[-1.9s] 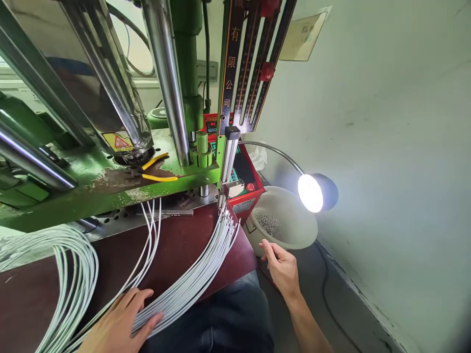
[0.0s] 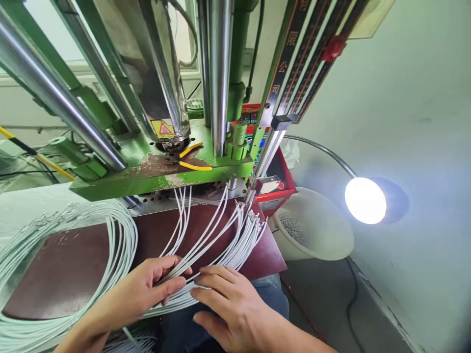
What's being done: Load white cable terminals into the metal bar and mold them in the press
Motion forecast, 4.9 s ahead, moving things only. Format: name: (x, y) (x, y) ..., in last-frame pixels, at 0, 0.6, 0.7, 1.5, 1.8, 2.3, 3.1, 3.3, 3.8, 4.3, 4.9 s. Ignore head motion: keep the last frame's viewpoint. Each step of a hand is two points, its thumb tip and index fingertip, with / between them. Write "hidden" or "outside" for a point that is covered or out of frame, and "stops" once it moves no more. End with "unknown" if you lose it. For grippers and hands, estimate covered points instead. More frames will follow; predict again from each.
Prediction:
flat metal terminal bar: (202, 203) (202, 203) (202, 203) (202, 203) (202, 203) (202, 203) (221, 215) (232, 227) (229, 235) (225, 235) (234, 233)
bunch of four white cables with bare terminals: (188, 261) (248, 280) (248, 281) (250, 282) (250, 295) (222, 279) (217, 290) (226, 289) (234, 297) (233, 301) (236, 303)
right hand: (200, 309)/(192, 287) (253, 251)/(233, 242) (251, 257)/(229, 250) (250, 243)/(234, 230) (234, 257)/(216, 254) (228, 240)/(231, 240) (227, 222)/(226, 220) (236, 237)/(228, 226) (234, 238)/(223, 230) (231, 239)/(221, 230) (242, 237)/(229, 229)

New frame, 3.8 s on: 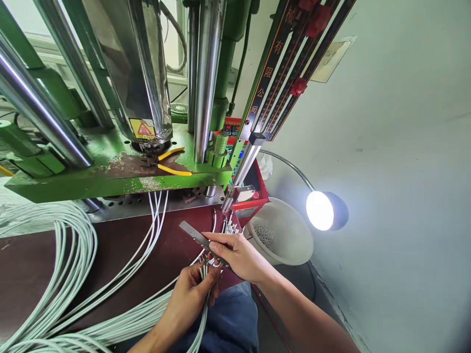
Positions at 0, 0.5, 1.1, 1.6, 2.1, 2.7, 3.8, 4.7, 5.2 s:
flat metal terminal bar: (204, 242) (200, 243) (209, 240) (205, 244) (207, 241) (212, 236) (204, 241) (210, 240) (213, 238)
left hand: (225, 265)/(217, 299) (227, 265)/(217, 290) (221, 265)/(217, 282) (221, 261)/(211, 280) (218, 257)/(215, 273) (212, 261)/(207, 271) (205, 260)/(204, 276) (199, 258)/(204, 259) (202, 259)/(200, 272)
right hand: (208, 245)/(198, 238) (206, 247)/(196, 237) (217, 244)/(204, 236) (213, 248)/(201, 237) (214, 246)/(203, 237) (220, 241)/(209, 234) (212, 247)/(201, 234) (217, 244)/(205, 237) (221, 242)/(207, 235)

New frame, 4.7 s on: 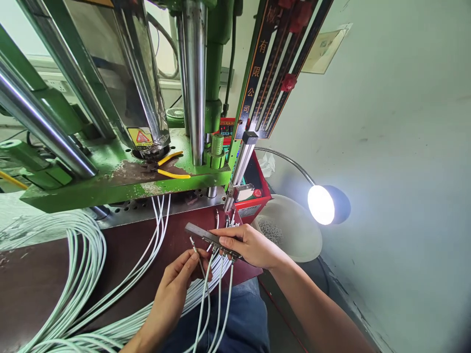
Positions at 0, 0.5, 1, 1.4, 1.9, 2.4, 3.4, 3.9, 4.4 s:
flat metal terminal bar: (212, 240) (215, 237) (212, 239) (210, 238) (211, 237) (196, 226) (188, 221) stops
bunch of four white cables with bare terminals: (212, 306) (212, 305) (210, 305) (209, 304) (208, 303) (200, 283) (195, 256) stops
bunch of four white cables with molded plugs: (150, 250) (150, 250) (150, 250) (150, 250) (150, 250) (147, 242) (137, 219) (134, 223) (139, 252)
left hand: (201, 257)/(207, 258) (205, 258)/(204, 271) (205, 260)/(202, 274) (203, 257)/(201, 271) (206, 255)/(204, 268) (161, 241)/(163, 242) (162, 194)/(168, 194) (161, 195)/(168, 195) (164, 234)/(176, 233)
right hand: (218, 243)/(207, 237) (222, 241)/(209, 235) (221, 243)/(208, 237) (220, 243)/(207, 232) (217, 241)/(207, 230) (199, 233)/(194, 229) unknown

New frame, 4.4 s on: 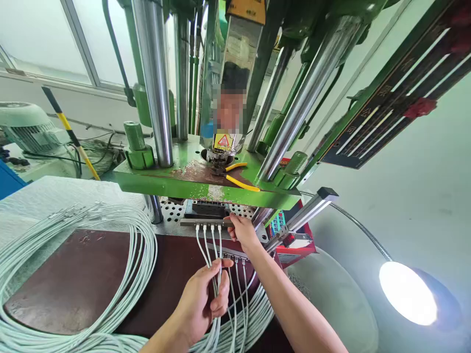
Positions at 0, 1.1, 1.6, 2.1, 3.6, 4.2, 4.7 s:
flat metal terminal bar: (235, 255) (235, 255) (235, 255) (235, 255) (235, 255) (229, 239) (224, 227)
bunch of four white cables with bare terminals: (239, 306) (239, 306) (239, 306) (239, 306) (239, 306) (238, 304) (233, 292)
bunch of four white cables with molded plugs: (215, 279) hidden hidden (295, 332) hidden hidden hidden
right hand: (230, 212)/(223, 222) (212, 235)/(215, 235) (250, 243)/(250, 241) (280, 255)/(273, 254) (254, 253)/(248, 252) (235, 247)/(233, 243) (232, 233)/(230, 229)

